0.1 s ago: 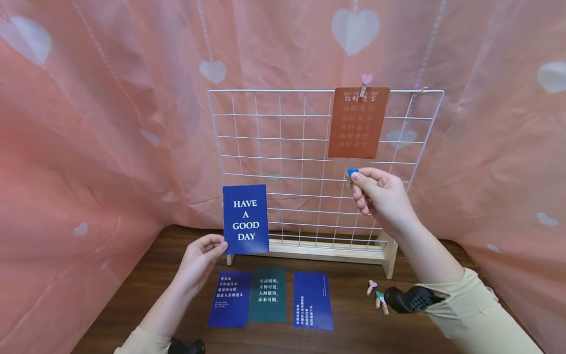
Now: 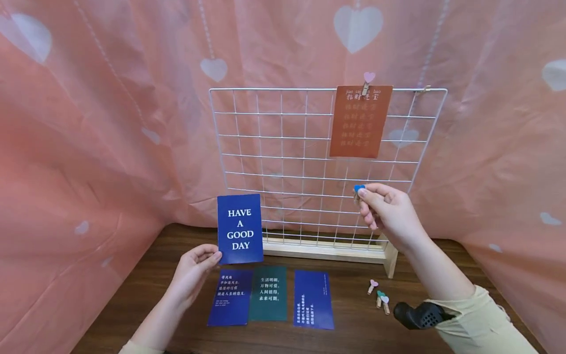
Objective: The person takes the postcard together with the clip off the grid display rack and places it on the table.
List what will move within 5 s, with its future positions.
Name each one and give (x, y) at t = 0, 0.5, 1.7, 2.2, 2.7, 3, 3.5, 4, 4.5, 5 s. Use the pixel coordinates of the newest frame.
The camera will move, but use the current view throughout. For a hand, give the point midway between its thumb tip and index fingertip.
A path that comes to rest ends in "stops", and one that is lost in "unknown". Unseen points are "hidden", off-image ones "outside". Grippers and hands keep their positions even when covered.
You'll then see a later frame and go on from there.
navy "HAVE A GOOD DAY" postcard: (240, 228) (237, 291) hidden hidden hidden (260, 352) stops
wooden clip with blue heart: (358, 193) (373, 247) (373, 279) (375, 297) (372, 311) (375, 313) (375, 317) (376, 319) stops
left hand: (227, 253) (223, 311) unknown
right hand: (362, 193) (379, 247) (378, 280) (379, 301) (380, 316) stops

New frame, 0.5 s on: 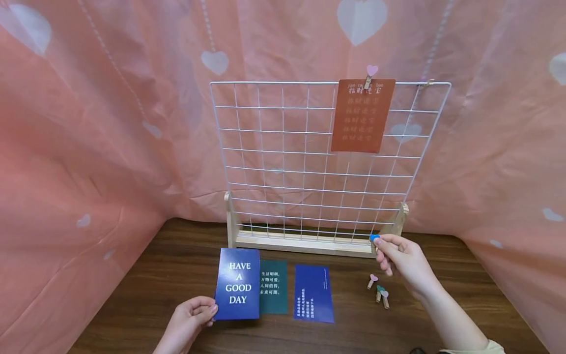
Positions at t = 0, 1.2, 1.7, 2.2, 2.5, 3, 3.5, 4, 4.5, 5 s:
navy "HAVE A GOOD DAY" postcard: (238, 284) hidden hidden hidden (261, 345) stops
wooden clip with blue heart: (374, 242) (374, 274) (376, 292) (372, 306) (375, 307) (375, 312) (376, 314) (375, 314) (375, 317) (379, 320)
right hand: (380, 243) (379, 275) (379, 296) (379, 310) (380, 312) (380, 314) (380, 315) (380, 317) (380, 314) (386, 285)

